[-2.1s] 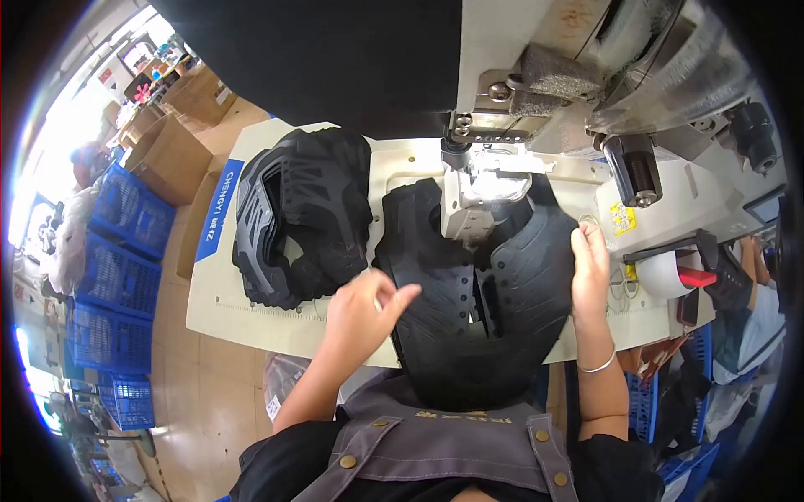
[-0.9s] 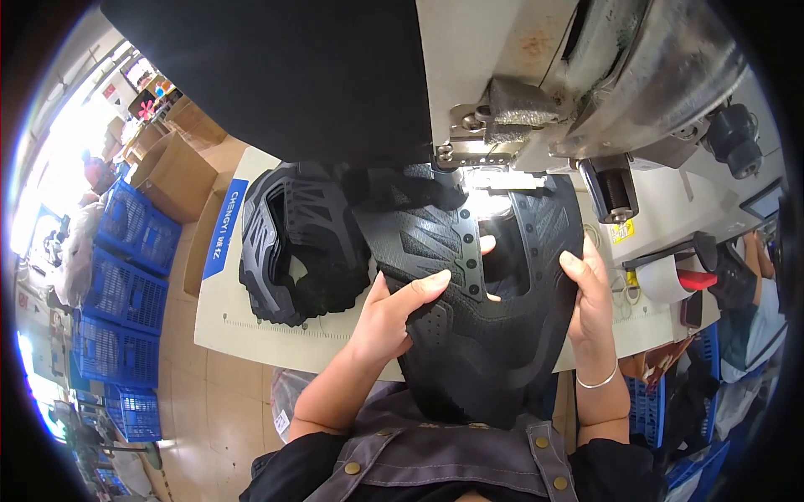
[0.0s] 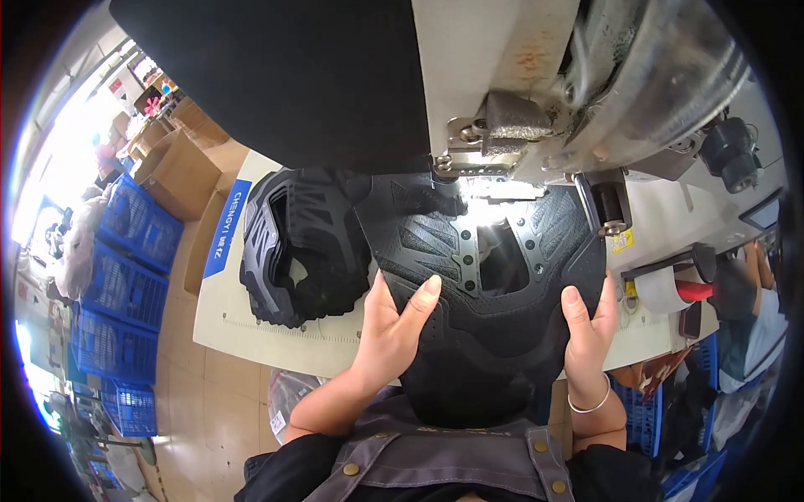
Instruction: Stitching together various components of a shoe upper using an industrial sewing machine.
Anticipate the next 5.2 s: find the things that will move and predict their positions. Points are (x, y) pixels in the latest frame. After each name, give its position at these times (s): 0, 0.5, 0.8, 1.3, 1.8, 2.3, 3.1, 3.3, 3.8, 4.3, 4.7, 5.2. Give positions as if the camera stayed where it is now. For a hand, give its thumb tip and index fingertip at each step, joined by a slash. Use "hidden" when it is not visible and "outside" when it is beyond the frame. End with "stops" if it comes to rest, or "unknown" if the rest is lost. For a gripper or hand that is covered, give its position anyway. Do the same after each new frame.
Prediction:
black shoe upper: (487, 296) (490, 277) (489, 258) (489, 232) (490, 244) (462, 247) (484, 256) (481, 251) (480, 246) (476, 259) (449, 264) (456, 252)
left hand: (433, 281)/(431, 257) (432, 256)/(430, 229) (434, 237)/(434, 212) (427, 185)/(430, 168) (412, 255)/(433, 258) (465, 280)/(483, 273) (444, 262)/(453, 242) (444, 256)/(451, 234) (432, 220)/(443, 204) (476, 293)/(487, 295) (439, 298)/(452, 299) (420, 284)/(431, 283)
right hand: (569, 291)/(578, 250) (566, 266)/(577, 237) (567, 247)/(569, 222) (556, 214)/(552, 194) (540, 265)/(537, 247) (529, 336)/(523, 346) (574, 218)/(567, 199) (573, 214)/(566, 194) (569, 228)/(565, 210) (556, 273)/(555, 248) (559, 235)/(566, 204) (573, 248)/(566, 222)

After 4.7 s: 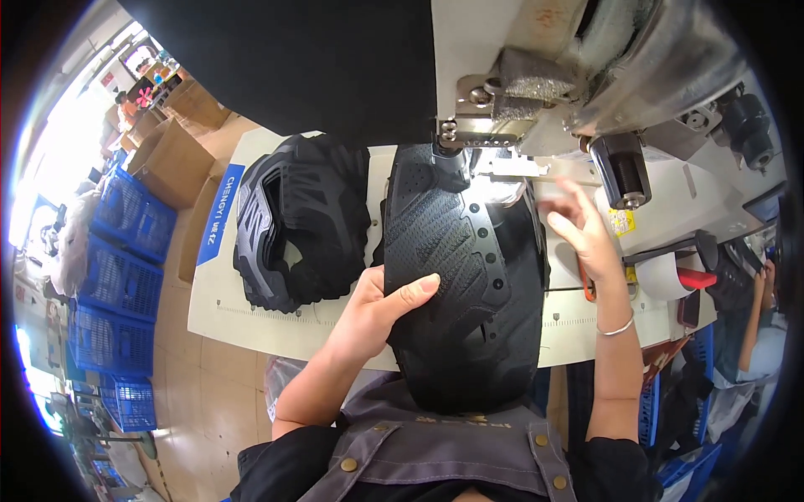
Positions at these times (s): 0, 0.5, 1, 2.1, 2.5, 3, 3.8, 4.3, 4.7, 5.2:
black shoe upper: (446, 245) (452, 232) (467, 235) (415, 174) (288, 214) (303, 211) stops
black shoe upper: (475, 358) (475, 358) (475, 358) (475, 358) (475, 358) (475, 358) (462, 308) (483, 291) (487, 279) (485, 261)
left hand: (435, 281)/(449, 281) (415, 265)/(426, 265) (405, 247)/(408, 243) (386, 154)/(389, 152) (233, 225)/(233, 215) (255, 240)/(236, 230) (413, 286)/(432, 245) (431, 261)/(453, 224) (425, 262)/(430, 235) (428, 240)/(424, 214)
right hand: (557, 216)/(564, 185) (572, 229)/(565, 203) (590, 252)/(581, 235) (557, 157)/(550, 161) (517, 196)/(515, 187) (535, 243)/(539, 241) (563, 165)/(546, 159) (561, 241)/(559, 205) (568, 265)/(571, 222) (565, 251)/(574, 213)

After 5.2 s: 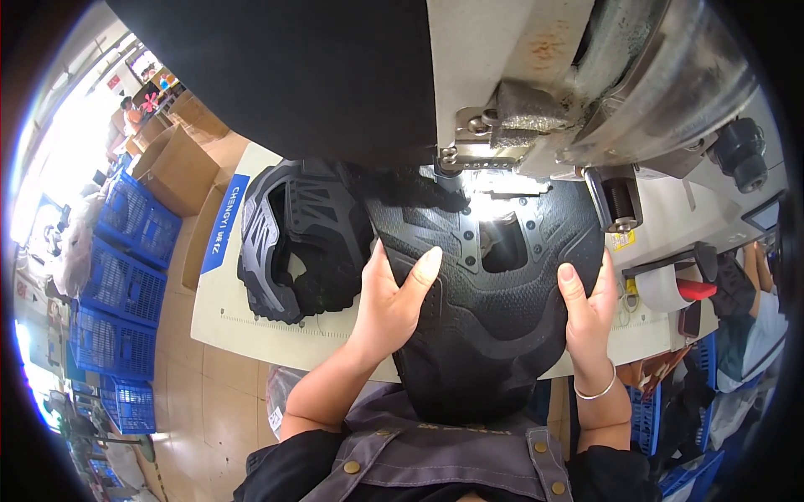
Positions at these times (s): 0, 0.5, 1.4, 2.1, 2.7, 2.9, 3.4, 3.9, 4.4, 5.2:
black shoe upper: (487, 276) (486, 233) (484, 241) (475, 250) (485, 246) (483, 242) (485, 241) (479, 254) (463, 253) (460, 242)
left hand: (433, 254)/(429, 228) (435, 189)/(432, 165) (468, 311)/(477, 305) (456, 264)/(469, 249) (442, 263)/(454, 242) (438, 247)/(449, 231) (434, 222)/(448, 231) (469, 275)/(475, 301) (445, 283)/(460, 277) (425, 227)/(427, 222)
right hand: (567, 266)/(576, 228) (564, 212)/(566, 187) (537, 271)/(534, 266) (574, 216)/(564, 200) (576, 208)/(571, 191) (575, 208)/(570, 192) (572, 222)/(569, 207) (565, 254)/(564, 238) (574, 212)/(588, 182) (587, 250)/(584, 231)

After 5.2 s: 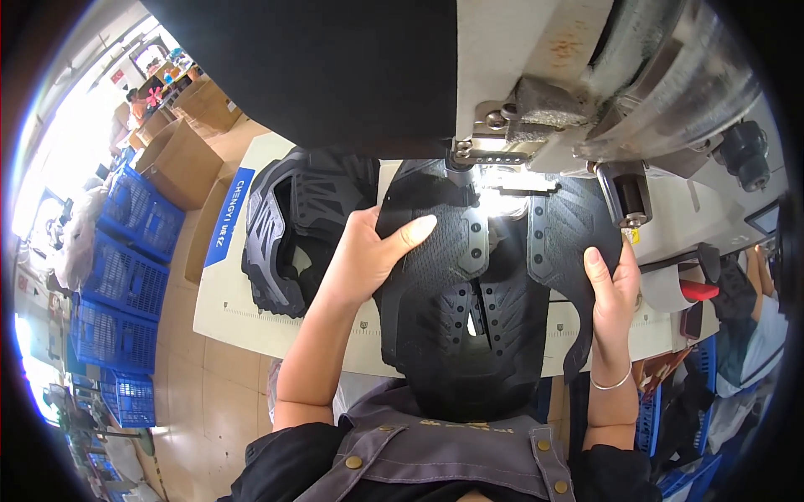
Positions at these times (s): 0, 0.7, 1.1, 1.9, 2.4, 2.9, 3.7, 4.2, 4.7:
black shoe upper: (467, 238) (436, 198) (316, 206) (320, 219) stops
black shoe upper: (471, 329) (471, 329) (471, 329) (471, 329) (513, 345) (477, 293) (496, 290) (500, 275) (498, 239)
left hand: (433, 222)/(435, 218) (428, 162)/(427, 179) (302, 142)/(301, 125) (365, 292)/(362, 301) (453, 334)/(479, 343) (436, 255)/(461, 231) (443, 260)/(450, 237) (441, 254)/(435, 223) (440, 206)/(438, 177)
right hand: (592, 249)/(590, 230) (582, 196)/(578, 185) (544, 155)/(532, 158) (554, 256)/(560, 253) (576, 198)/(555, 193) (588, 194)/(576, 190) (574, 265)/(578, 222) (577, 256)/(584, 221) (573, 217)/(577, 192)

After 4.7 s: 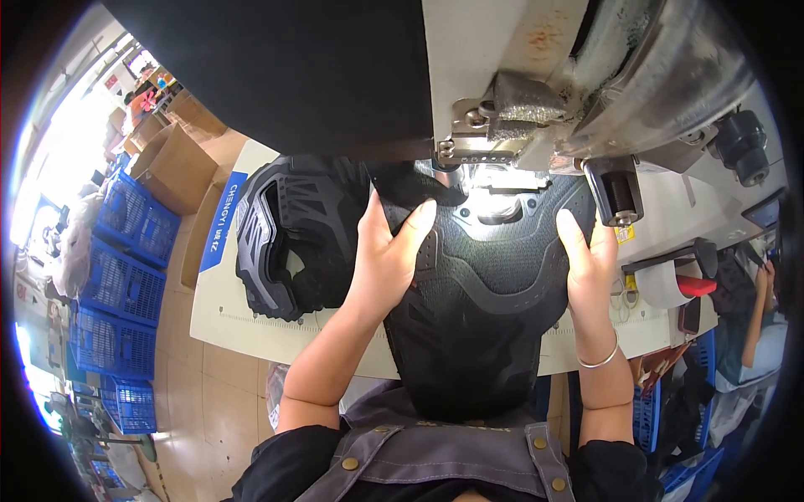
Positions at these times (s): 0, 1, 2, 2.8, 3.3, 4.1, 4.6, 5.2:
black shoe upper: (487, 238) (482, 242) (481, 247) (482, 239) (482, 236) (474, 250) stops
left hand: (429, 207)/(427, 177) (455, 290)/(467, 292) (459, 252)/(459, 235) (455, 237)/(456, 221) (450, 222)/(447, 203) (471, 269)/(480, 278) (455, 283)/(466, 290) (430, 267)/(436, 259)
right hand: (565, 214)/(569, 189) (526, 276)/(516, 282) (570, 209)/(564, 197) (568, 200)/(560, 189) (567, 208)/(562, 198) (544, 272)/(544, 253) (589, 218)/(578, 196) (585, 270)/(585, 251)

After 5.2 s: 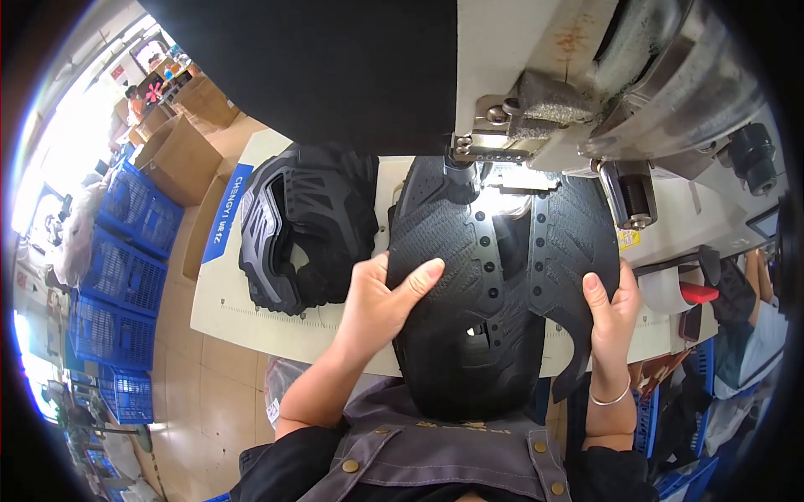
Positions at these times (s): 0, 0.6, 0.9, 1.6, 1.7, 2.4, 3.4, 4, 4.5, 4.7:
black shoe upper: (484, 251) (476, 241) (467, 221) (430, 192) (423, 192) (307, 230) (305, 220) stops
black shoe upper: (471, 358) (471, 358) (471, 358) (471, 358) (471, 358) (471, 358) (471, 358) (488, 337) (477, 314) (483, 294)
left hand: (437, 265)/(442, 258) (425, 231)/(424, 227) (426, 194)/(423, 190) (398, 139)/(397, 135) (391, 117)/(395, 112) (251, 249)/(248, 233) (439, 304)/(389, 251) (426, 313)/(450, 312) (411, 271)/(420, 245) (420, 243)/(431, 221)
right hand: (590, 272)/(591, 253) (585, 271)/(585, 245) (585, 231)/(582, 218) (570, 177)/(565, 168) (565, 153)/(555, 143) (556, 209)/(551, 197) (566, 267)/(580, 240) (560, 260)/(543, 248) (564, 249)/(552, 235) (569, 243)/(557, 225)

